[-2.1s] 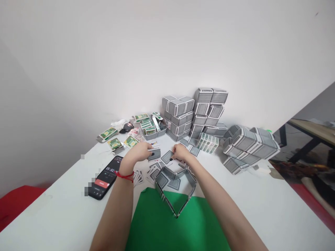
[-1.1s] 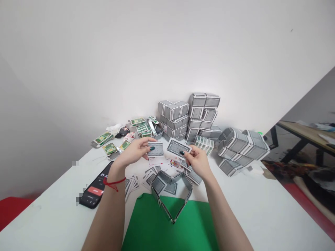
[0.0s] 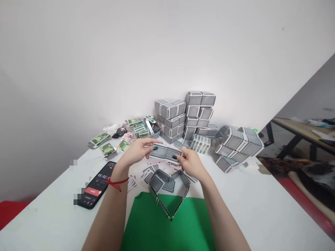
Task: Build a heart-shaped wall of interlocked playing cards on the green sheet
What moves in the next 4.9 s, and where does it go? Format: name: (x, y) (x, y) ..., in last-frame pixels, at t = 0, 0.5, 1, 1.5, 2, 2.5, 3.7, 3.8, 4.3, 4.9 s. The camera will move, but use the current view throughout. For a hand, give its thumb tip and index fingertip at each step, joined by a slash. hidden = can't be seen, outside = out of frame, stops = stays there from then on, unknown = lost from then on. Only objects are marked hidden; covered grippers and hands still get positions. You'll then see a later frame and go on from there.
interlocked grey playing card piece: (159, 151) (164, 151) (166, 148) (155, 143) (158, 146) (157, 145) (161, 146) (161, 146) (167, 151) (168, 151)
grey-backed joker card: (174, 155) (176, 154) (177, 148) (167, 140) (172, 148) (170, 145) (174, 146) (174, 147) hidden hidden
folded grey playing card unit: hidden hidden (186, 169) (187, 165) (186, 149) (186, 149) (186, 149) (186, 149) (181, 151) (181, 151)
left hand: (156, 148)/(161, 144) (160, 149)/(166, 144) (165, 150)/(169, 148) (157, 142)/(159, 137) (164, 145)/(164, 140) (162, 144)/(162, 138) (162, 141)/(165, 138) (164, 143)/(166, 139) (169, 146)/(172, 144) (177, 153)/(178, 152)
right hand: (178, 157)/(179, 161) (176, 156)/(178, 158) (183, 145)/(178, 144) (185, 161)/(185, 160) (183, 153)/(185, 147) (184, 153)/(186, 146) (182, 157)/(184, 141) (181, 156)/(183, 142) (179, 155)/(180, 146) (179, 154)/(183, 147)

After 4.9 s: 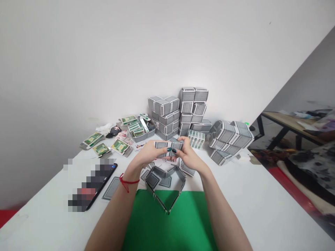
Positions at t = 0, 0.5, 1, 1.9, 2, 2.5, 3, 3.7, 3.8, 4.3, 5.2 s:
interlocked grey playing card piece: (163, 148) (153, 137) (144, 132) (151, 132) (152, 132) (160, 135) (165, 138) (157, 133) (156, 133) (156, 134) (159, 136)
folded grey playing card unit: (176, 147) (165, 132) (156, 123) hidden hidden hidden hidden hidden hidden hidden hidden
grey-backed face card: (169, 158) (169, 158) (169, 158) (176, 141) (173, 144) (171, 148) (174, 149) (169, 139) (169, 140) (168, 141) (170, 144)
folded grey playing card unit: (187, 169) (187, 169) (187, 169) (187, 169) (187, 169) (187, 169) (187, 169) (186, 164) (185, 156) (181, 147) (182, 147)
left hand: (172, 149)/(173, 148) (158, 136)/(160, 129) (131, 123)/(147, 124) (153, 136)/(152, 130) (154, 136)/(153, 130) (162, 139)/(162, 132) (167, 141)/(167, 140) (152, 134)/(154, 129) (152, 134)/(154, 129) (152, 135)/(153, 129) (158, 137)/(161, 136)
right hand: (174, 150)/(178, 143) (179, 151)/(178, 149) (175, 163)/(176, 151) (180, 146)/(179, 146) (178, 146)/(178, 146) (174, 149)/(174, 151) (175, 149)/(174, 150) (191, 167)/(190, 163) (189, 159)/(191, 158) (186, 149)/(183, 148) (186, 148)/(184, 149)

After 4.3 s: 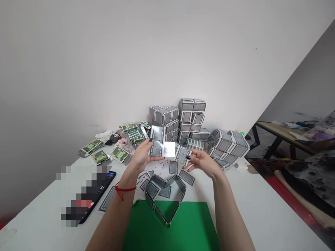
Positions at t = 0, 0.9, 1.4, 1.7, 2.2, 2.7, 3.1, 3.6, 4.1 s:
interlocked grey playing card piece: (157, 142) (160, 144) (167, 144) (165, 143) (168, 142) (165, 142) (157, 143) (157, 143) (154, 140)
folded grey playing card unit: (182, 155) (183, 155) (180, 155) (178, 154) (180, 151) (179, 150) (170, 144) (171, 144) hidden
grey-backed playing card: (173, 167) (173, 167) (173, 167) (173, 167) (173, 167) (173, 167) (173, 167) (175, 170) (178, 148)
left hand: (154, 143)/(155, 137) (160, 145)/(162, 144) (164, 145)/(166, 147) (160, 144)/(164, 147) (163, 144)/(165, 145) (170, 148)/(170, 147) (159, 145)/(159, 143) (160, 146)/(159, 140) (151, 143)/(149, 140)
right hand: (187, 157)/(184, 156) (186, 157)/(185, 157) (183, 155)/(183, 158) (179, 154)/(180, 153) (177, 152)/(181, 148) (176, 153)/(178, 146) (176, 163)/(177, 156) (178, 171)/(180, 166) (186, 151)/(188, 152)

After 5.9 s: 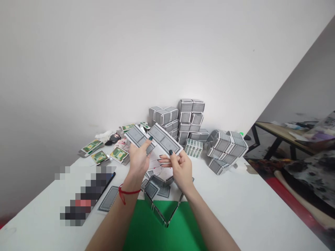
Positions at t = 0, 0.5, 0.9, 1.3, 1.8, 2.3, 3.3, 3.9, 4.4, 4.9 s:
interlocked grey playing card piece: (146, 140) (150, 140) (147, 141) (137, 146) (141, 147) (146, 148) (149, 148) (156, 152) (164, 155) (158, 151)
grey-backed playing card: (170, 145) (175, 146) (176, 151) (161, 155) (163, 152) (165, 151) (168, 152) hidden hidden hidden
left hand: (153, 140)/(145, 133) (160, 141)/(152, 134) (143, 139)/(148, 130) (134, 143)/(146, 131) (140, 146)/(145, 137) (144, 146)/(150, 142) (148, 151)/(154, 143) unknown
right hand: (171, 152)/(172, 153) (172, 152)/(165, 162) (173, 155)/(165, 170) (163, 159)/(154, 171) (165, 159)/(156, 168) (166, 159)/(155, 165) (175, 152)/(173, 159) (172, 154)/(169, 152) (176, 152)/(179, 158) (176, 159)/(176, 164)

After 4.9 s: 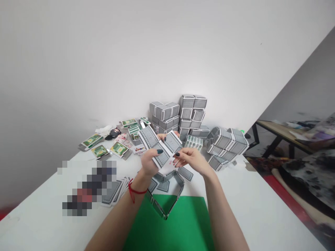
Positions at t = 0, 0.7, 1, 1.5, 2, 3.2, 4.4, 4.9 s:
interlocked grey playing card piece: (159, 146) (155, 141) (149, 138) (153, 137) (150, 134) (158, 142) (161, 144) (158, 140)
grey-backed playing card: (185, 174) (185, 174) (186, 176) (186, 177) (187, 175) (189, 163) (190, 157) (193, 152)
right hand: (176, 155)/(176, 160) (185, 179)/(187, 165) (185, 179)/(185, 171) (184, 178)/(182, 170) (183, 173)/(182, 166) (180, 156)/(176, 161) (180, 154)/(180, 157) (180, 152)/(185, 157)

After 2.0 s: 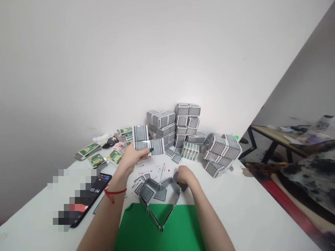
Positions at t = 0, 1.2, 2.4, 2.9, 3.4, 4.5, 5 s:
interlocked grey playing card piece: (147, 142) (154, 150) (157, 151) (154, 147) (157, 150) stops
grey-backed playing card: (181, 182) (174, 167) (176, 162) (177, 157) (176, 159) (177, 153) (172, 155)
left hand: (152, 151)/(148, 144) (156, 158)/(153, 151) (161, 159)/(157, 154) (159, 156)/(155, 152) (162, 158)/(157, 156) (167, 154)/(164, 148) (165, 154)/(161, 152)
right hand: (181, 181)/(179, 174) (176, 163)/(172, 168) (175, 161)/(176, 163) (175, 158)/(181, 163) (173, 160)/(178, 166) (176, 154)/(174, 147) (173, 153)/(173, 159)

